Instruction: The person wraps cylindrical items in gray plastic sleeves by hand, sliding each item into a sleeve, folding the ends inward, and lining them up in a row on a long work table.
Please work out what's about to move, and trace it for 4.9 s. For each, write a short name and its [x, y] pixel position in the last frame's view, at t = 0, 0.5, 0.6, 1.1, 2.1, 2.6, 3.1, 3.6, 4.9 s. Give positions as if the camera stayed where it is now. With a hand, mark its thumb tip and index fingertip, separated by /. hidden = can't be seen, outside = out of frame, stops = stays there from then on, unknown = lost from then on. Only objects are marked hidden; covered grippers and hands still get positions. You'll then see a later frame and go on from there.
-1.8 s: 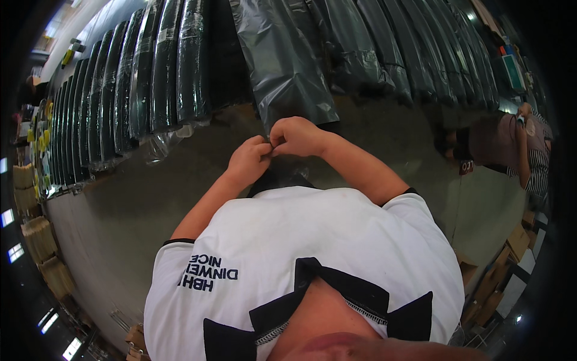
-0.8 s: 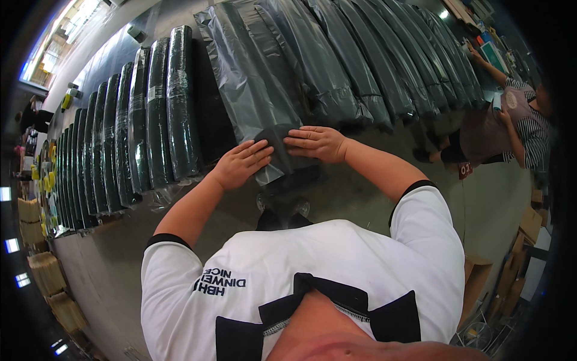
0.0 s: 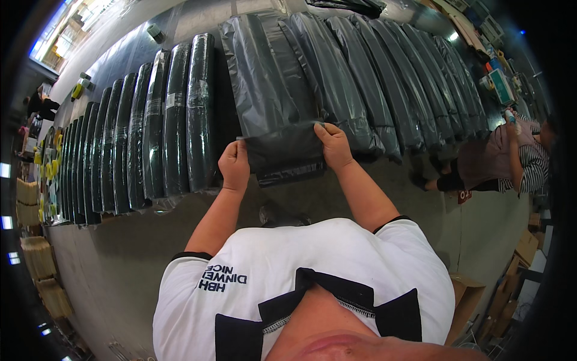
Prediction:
roll packed in gray plastic sleeve: [266, 90] [259, 89] [262, 85] [274, 75] [289, 75] [316, 88] [319, 91] [285, 76] [284, 86]
stack of flat gray plastic sleeves: [298, 90] [298, 90] [298, 90] [298, 90] [256, 92] [269, 94] [274, 96] [169, 54] [163, 50]
left hand: [244, 141]/[247, 148] [256, 143]/[246, 139] [258, 141]/[244, 128] [268, 104]/[273, 101] [245, 92]/[238, 92] [249, 100]/[240, 98] [265, 94]/[263, 96] [111, 44]/[118, 38] [96, 59]/[97, 40]
right hand: [316, 125]/[311, 127] [291, 125]/[302, 121] [291, 119]/[303, 109] [305, 91]/[270, 101] [323, 91]/[299, 102] [351, 110]/[328, 118] [356, 110]/[332, 119] [288, 115]/[306, 106] outside/[204, 13]

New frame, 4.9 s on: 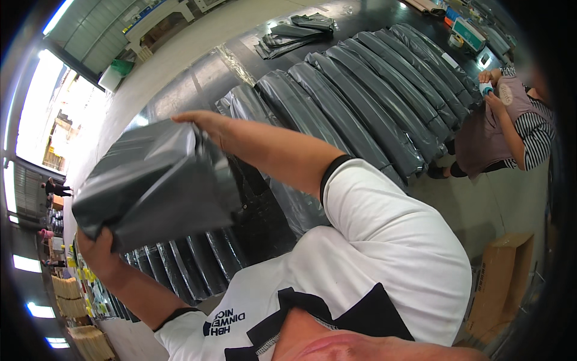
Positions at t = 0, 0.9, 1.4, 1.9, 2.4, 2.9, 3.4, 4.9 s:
stack of flat gray plastic sleeves: [158, 185] [293, 145] [303, 156] [298, 157] [306, 155] stops
dark roll in clear film: [227, 253] [227, 253] [227, 253] [209, 216] [260, 249] [399, 287] [419, 280] [383, 290]
gray plastic sleeve: hidden hidden hidden hidden hidden [312, 195] [311, 169] [301, 169]
left hand: [107, 225]/[97, 201] [269, 167]/[269, 168] [291, 177]/[272, 165] [245, 220]/[217, 206] [271, 247]/[264, 231] [330, 255]/[327, 235] [324, 220]/[328, 209] [332, 229]/[318, 205]
right hand: [177, 117]/[176, 132] [297, 83]/[303, 92] [341, 152]/[350, 144] [333, 215]/[339, 191] [254, 185]/[245, 202] [418, 216]/[385, 219] [437, 265]/[411, 263] [406, 291]/[387, 270]

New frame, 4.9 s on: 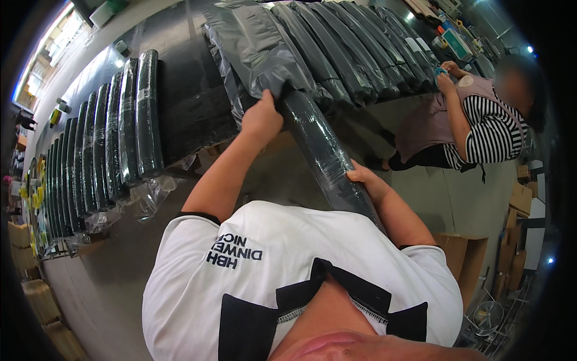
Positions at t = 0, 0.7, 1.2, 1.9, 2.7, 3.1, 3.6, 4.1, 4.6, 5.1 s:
dark roll in clear film: [320, 149] [214, 136] [212, 128] hidden hidden hidden hidden hidden hidden hidden
gray plastic sleeve: [254, 52] [187, 60] [191, 62] [202, 109] [194, 99] [193, 108] [201, 112] [202, 98] [193, 83] [196, 74]
left hand: [272, 114]/[263, 92] [187, 111]/[177, 101] [190, 116]/[189, 110] [216, 188]/[212, 181] [199, 160]/[205, 164] [208, 180]/[209, 179] [194, 184]/[193, 169] [195, 157]/[208, 149] [191, 153]/[193, 142] [188, 108]/[187, 114]
right hand: [348, 173]/[327, 160] [195, 117]/[228, 101] [223, 97]/[224, 93] [246, 173]/[240, 165] [214, 146]/[208, 138] [206, 171]/[204, 168] [236, 197]/[237, 194] [254, 152]/[238, 144] [237, 139]/[227, 132] [228, 96]/[231, 105]

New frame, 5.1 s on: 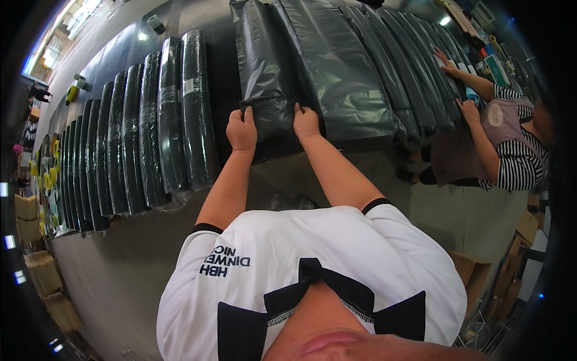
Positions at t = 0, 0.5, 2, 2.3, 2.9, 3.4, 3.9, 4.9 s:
gray plastic sleeve: [266, 72] [260, 68] [280, 73] stops
dark roll in clear film: [197, 108] [197, 108] [232, 115] [294, 90] [401, 185] [403, 180] [404, 194] [401, 183]
left hand: [249, 109]/[246, 115] [273, 109]/[246, 96] [226, 125]/[228, 120] [297, 136]/[291, 110] [360, 138]/[362, 127] [354, 109]/[352, 108] [351, 113]/[352, 109] [351, 107]/[348, 104]
right hand: [296, 102]/[296, 110] [288, 108]/[300, 103] [265, 102]/[266, 93] [310, 65]/[279, 77] [420, 239]/[398, 227] [400, 253]/[413, 209] [407, 266]/[423, 222] [398, 244]/[417, 210]

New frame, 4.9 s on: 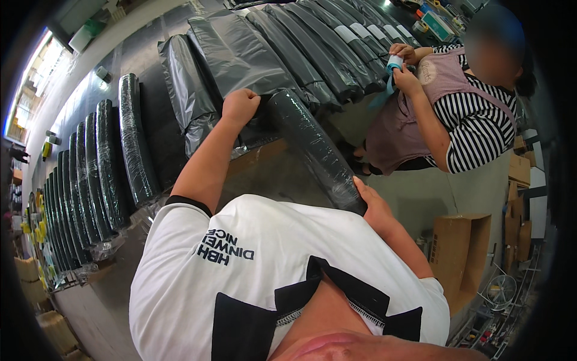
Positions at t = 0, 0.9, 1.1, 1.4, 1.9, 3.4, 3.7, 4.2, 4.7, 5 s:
dark roll in clear film: [317, 152] [324, 160] [317, 162] [298, 149] [194, 152] [183, 154] [184, 154] [164, 153] [183, 175] [202, 206]
gray plastic sleeve: [239, 56] [239, 55] [243, 56] [232, 49] [160, 56] [152, 74] [159, 77] [139, 89] [153, 114] [170, 142]
left hand: [257, 99]/[256, 97] [277, 100]/[277, 96] [273, 110]/[278, 104] [224, 73]/[210, 82] [140, 102]/[151, 104] [151, 118]/[149, 116] [155, 130]/[155, 129] [137, 137]/[137, 138] [154, 170]/[155, 171] [175, 212]/[173, 211]
right hand: [344, 218]/[355, 177] [354, 216]/[356, 171] [351, 214]/[346, 170] [332, 197]/[319, 152] [173, 154]/[179, 116] [182, 109]/[190, 110] [186, 119]/[191, 113] [167, 118]/[171, 116] [193, 152]/[195, 152] [215, 189]/[213, 185]

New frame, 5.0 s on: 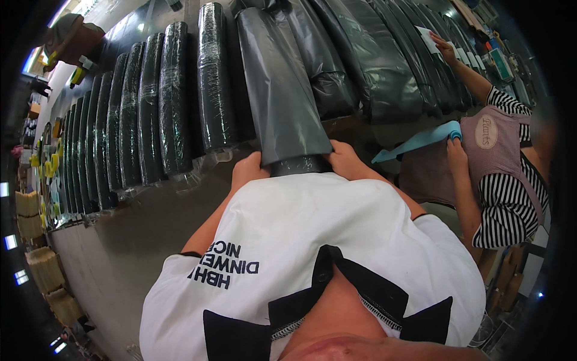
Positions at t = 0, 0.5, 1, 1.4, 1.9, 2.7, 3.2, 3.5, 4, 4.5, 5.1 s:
stack of flat gray plastic sleeves: [377, 59] [377, 59] [377, 59] [377, 59] [377, 59] [377, 59] [377, 59] [377, 59] [377, 59] [365, 45] [354, 39]
gray plastic sleeve: [279, 86] [271, 61] [268, 63] [273, 81] [270, 94] [269, 87] [266, 66] [260, 52] [259, 51] [258, 30] [258, 30]
left hand: [264, 165]/[260, 164] [267, 145]/[267, 142] [277, 148]/[278, 143] [273, 159]/[269, 145] [268, 172]/[269, 171] [253, 147]/[265, 130] [250, 145]/[265, 129] [243, 119]/[247, 115] [246, 101]/[239, 91] [355, 46]/[344, 49] [349, 20]/[346, 18]
right hand: [321, 151]/[314, 146] [312, 126]/[305, 127] [293, 134]/[297, 136] [315, 150]/[319, 150] [278, 161]/[274, 155] [365, 186]/[361, 179] [313, 133]/[299, 127] [298, 105]/[299, 108] [293, 95]/[293, 90] [395, 83]/[409, 84] [408, 52]/[388, 57]

